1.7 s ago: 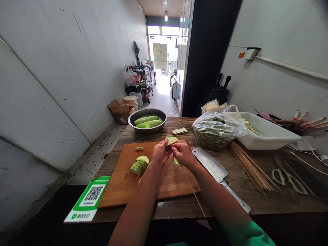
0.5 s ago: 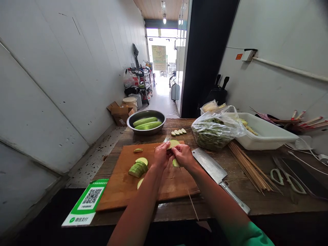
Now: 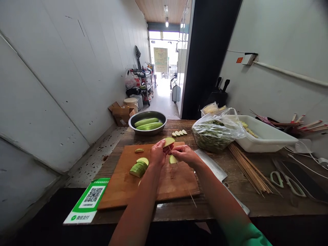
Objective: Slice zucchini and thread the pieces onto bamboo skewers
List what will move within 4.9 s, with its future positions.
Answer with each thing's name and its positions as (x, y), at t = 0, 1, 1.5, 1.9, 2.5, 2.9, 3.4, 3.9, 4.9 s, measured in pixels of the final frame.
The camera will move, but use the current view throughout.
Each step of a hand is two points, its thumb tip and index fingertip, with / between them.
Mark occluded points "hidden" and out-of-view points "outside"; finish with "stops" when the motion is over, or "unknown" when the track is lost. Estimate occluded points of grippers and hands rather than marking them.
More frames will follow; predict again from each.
bamboo skewer: (183, 178) (181, 161) (177, 159) (176, 156) (180, 154) (176, 157) (173, 159) stops
half-moon zucchini slice: (173, 159) (171, 150) (171, 153) (173, 151) (178, 149) (173, 152) (170, 155) stops
half-moon zucchini slice: (169, 141) (164, 140) (164, 142) (170, 144) (175, 143) (169, 146) (165, 148) (163, 150) (164, 151)
small zucchini slice: (139, 150) (139, 150) (139, 150) (139, 150) (139, 150) (142, 150) (154, 138) (153, 139) (155, 140)
left hand: (166, 141)/(167, 140) (159, 139)/(161, 137) (160, 139)/(161, 139) (168, 140)/(168, 140) (137, 152)/(139, 145) (143, 151)/(142, 149) (153, 138)/(154, 137) stops
right hand: (172, 152)/(169, 156) (172, 152)/(173, 160) (172, 158)/(169, 163) (174, 155)/(171, 161) (178, 153)/(175, 159) (174, 157)/(172, 162) (172, 160)/(169, 165) stops

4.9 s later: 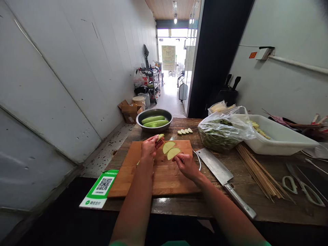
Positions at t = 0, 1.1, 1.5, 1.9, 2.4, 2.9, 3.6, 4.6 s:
bamboo skewer: (176, 157) (177, 157) (175, 156) (175, 157) (177, 155) (182, 152) (181, 153) (178, 153)
half-moon zucchini slice: (173, 153) (175, 153) (173, 153) (173, 153) (175, 151) (179, 148) (178, 148) (175, 148)
half-moon zucchini slice: (169, 147) (171, 146) (168, 146) (169, 146) (171, 144) (176, 142) (174, 142) (172, 142)
small zucchini slice: (160, 137) (165, 137) (164, 137) (164, 137) (168, 138) (173, 137) (171, 139) (168, 137)
left hand: (159, 136)/(159, 135) (163, 138)/(163, 137) (163, 136)/(166, 137) (162, 136)/(165, 137) (168, 137)/(171, 139) (151, 153)/(150, 150) (148, 160)/(148, 158) (149, 155)/(151, 155)
right hand: (175, 158)/(172, 163) (177, 157)/(173, 162) (175, 157)/(171, 162) (174, 158)/(171, 163) (176, 156)/(172, 160) (181, 152)/(177, 156) (179, 153)/(176, 158) (177, 157)/(173, 157)

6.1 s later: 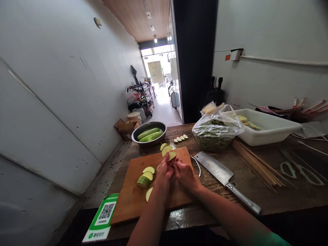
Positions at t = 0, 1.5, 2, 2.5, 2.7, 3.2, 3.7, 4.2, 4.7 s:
bamboo skewer: (174, 161) (171, 166) (173, 164) (171, 166) (174, 162) (174, 162) (172, 165) (168, 172) (168, 173)
half-moon zucchini slice: (172, 156) (169, 161) (170, 159) (169, 161) (171, 158) (172, 158) (169, 160) (164, 168) (164, 169)
half-moon zucchini slice: (167, 150) (165, 153) (166, 153) (164, 155) (166, 153) (167, 152) (164, 153) (158, 163) (158, 164)
small zucchini slice: (163, 146) (160, 149) (161, 148) (160, 151) (163, 148) (164, 148) (160, 149) (153, 159) (152, 160)
half-moon zucchini slice: hidden hidden hidden hidden hidden (144, 183) (134, 175) (145, 154) (145, 155)
right hand: (175, 165)/(172, 169) (172, 168)/(170, 173) (174, 166)/(172, 171) (172, 168)/(170, 173) (175, 164)/(172, 169) (175, 165)/(173, 168) (173, 167)/(171, 170) (170, 176)/(168, 179) (170, 176)/(168, 180)

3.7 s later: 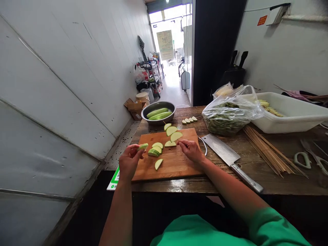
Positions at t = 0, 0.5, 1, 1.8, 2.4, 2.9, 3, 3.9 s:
bamboo skewer: (178, 141) (174, 147) (174, 148) (174, 148) (174, 149) (174, 148) (174, 148) (176, 145)
half-moon zucchini slice: (176, 137) (171, 143) (171, 145) (171, 145) (171, 145) (171, 145) (171, 145) (174, 140)
half-moon zucchini slice: (171, 131) (165, 139) (165, 140) (165, 140) (165, 140) (165, 140) (166, 140) (169, 135)
small zucchini slice: (168, 126) (160, 135) (160, 136) (160, 137) (161, 137) (160, 136) (161, 136) (164, 131)
half-moon zucchini slice: (143, 146) (153, 130) (153, 131) (154, 131) (155, 131) (156, 131) (157, 131) (161, 128)
left hand: (144, 149)/(141, 147) (152, 130)/(152, 127) (152, 130)/(153, 128) (152, 131)/(153, 129) (153, 131)/(154, 129) (155, 131)/(155, 129) (156, 131)/(156, 129) (155, 125)/(161, 125)
right hand: (180, 143)/(177, 146) (176, 150)/(174, 153) (176, 151)/(174, 154) (176, 151)/(175, 155) (176, 151)/(175, 156) (176, 150)/(176, 156) (176, 150)/(176, 155) (177, 147)/(175, 150)

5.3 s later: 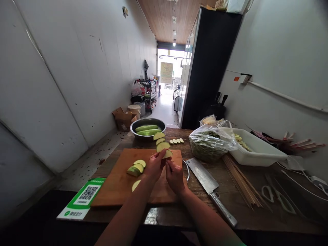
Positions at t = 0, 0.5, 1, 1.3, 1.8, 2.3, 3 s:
left hand: (166, 150)/(168, 150) (169, 151)/(170, 152) (166, 150)/(167, 152) (168, 150)/(168, 153) (163, 146)/(164, 148) (163, 144)/(163, 145) (165, 144)/(165, 145)

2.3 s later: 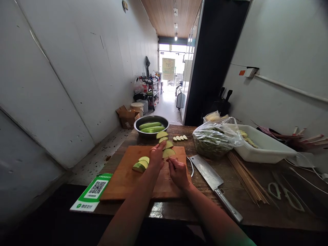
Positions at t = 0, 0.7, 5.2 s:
bamboo skewer: (169, 158) (170, 158) (273, 135)
half-moon zucchini slice: (169, 153) (170, 152) (271, 128)
half-moon zucchini slice: (168, 145) (169, 144) (269, 123)
small zucchini slice: (163, 139) (164, 139) (268, 120)
half-moon zucchini slice: (162, 135) (163, 134) (266, 116)
left hand: (167, 141)/(166, 142) (169, 141)/(169, 142) (187, 150)/(186, 148)
right hand: (170, 162)/(165, 162) (171, 161)/(166, 160) (276, 140)/(272, 143)

